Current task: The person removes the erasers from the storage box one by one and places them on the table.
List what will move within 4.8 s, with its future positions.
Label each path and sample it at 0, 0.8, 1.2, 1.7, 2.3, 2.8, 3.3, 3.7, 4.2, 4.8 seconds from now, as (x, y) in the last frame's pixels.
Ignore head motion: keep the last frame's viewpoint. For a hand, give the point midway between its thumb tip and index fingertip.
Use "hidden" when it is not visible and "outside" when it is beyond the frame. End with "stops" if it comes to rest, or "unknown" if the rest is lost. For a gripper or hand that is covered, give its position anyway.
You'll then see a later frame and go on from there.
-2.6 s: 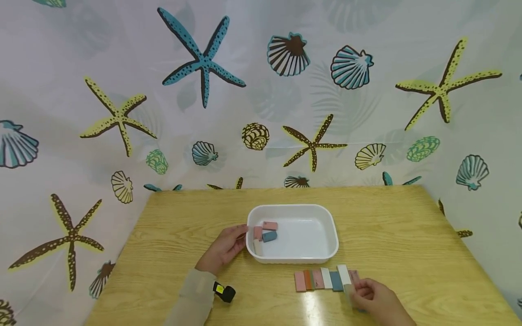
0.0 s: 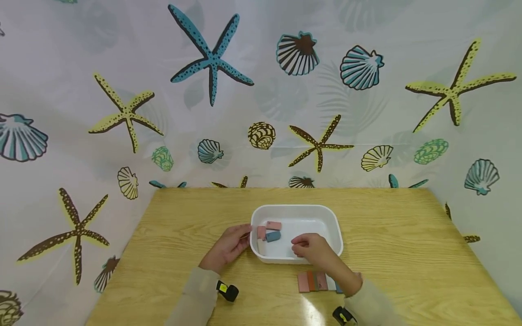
off-white eraser: (261, 246) (261, 246) (262, 246) (263, 245) (271, 237) (309, 235) (338, 251) (358, 278) (353, 301) (344, 303)
right hand: (293, 241) (267, 245) (263, 244) (265, 243) (275, 232) (311, 228) (339, 242) (358, 269) (353, 290) (342, 292)

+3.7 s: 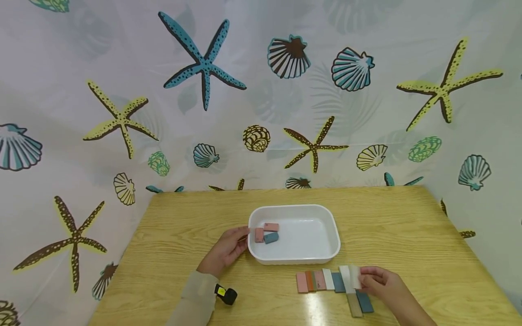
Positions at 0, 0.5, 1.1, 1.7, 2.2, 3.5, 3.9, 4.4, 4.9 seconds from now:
off-white eraser: (355, 277) (351, 300) (342, 302) (340, 303) (338, 304) (343, 306) stops
right hand: (355, 268) (351, 289) (340, 292) (337, 293) (338, 294) (335, 247) (305, 233) (283, 228) (275, 222)

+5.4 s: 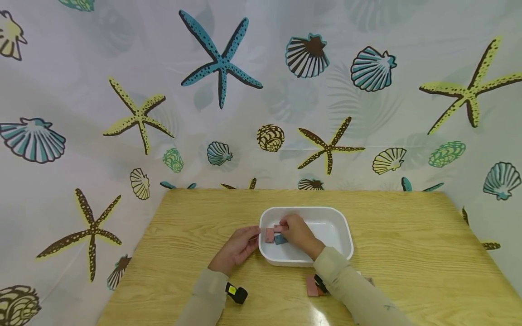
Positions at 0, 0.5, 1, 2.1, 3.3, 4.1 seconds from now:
pink eraser: (281, 228) (280, 227) (281, 227) (314, 238) (348, 299) (343, 305)
right hand: (280, 225) (281, 225) (282, 226) (311, 232) (344, 289) (340, 300)

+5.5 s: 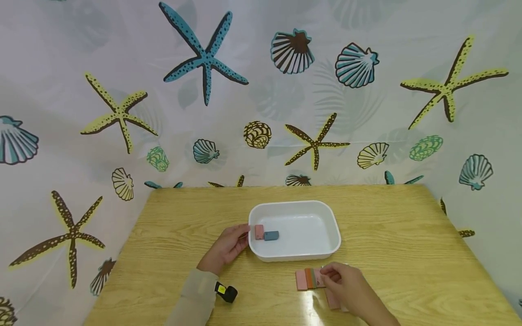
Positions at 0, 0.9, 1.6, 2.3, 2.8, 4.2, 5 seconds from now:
pink eraser: (259, 232) (259, 232) (259, 232) (259, 232) (259, 232) (271, 224) (319, 233)
right hand: (319, 271) (292, 226) (268, 224) (261, 223) (262, 226) (270, 217) (317, 225)

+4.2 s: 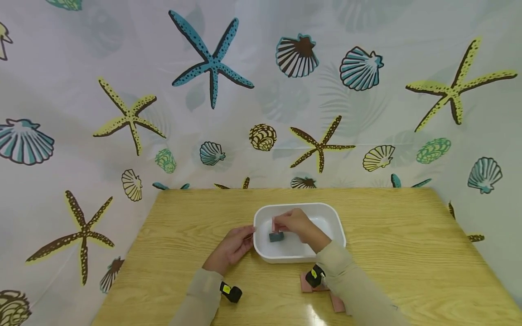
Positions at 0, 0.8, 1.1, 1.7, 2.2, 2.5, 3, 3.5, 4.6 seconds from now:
pink eraser: (276, 225) (324, 235) (338, 244) (340, 280) (327, 296) (322, 301) (320, 302) (324, 306) (324, 306)
right hand: (274, 219) (321, 227) (335, 236) (336, 267) (325, 288) (321, 292) (320, 294) (316, 282) (293, 227)

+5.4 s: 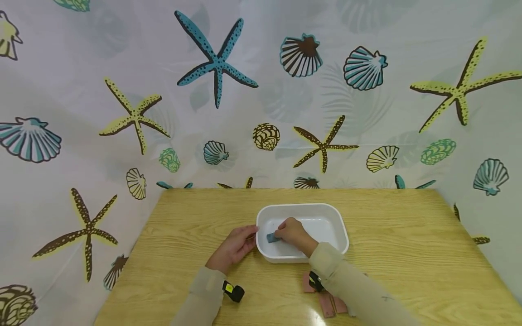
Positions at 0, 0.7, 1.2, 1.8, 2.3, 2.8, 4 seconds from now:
blue eraser: (273, 237) (267, 238) (267, 237) (269, 234) (290, 233) (318, 244) (312, 305)
right hand: (278, 230) (270, 228) (268, 225) (269, 221) (290, 219) (316, 230) (304, 296)

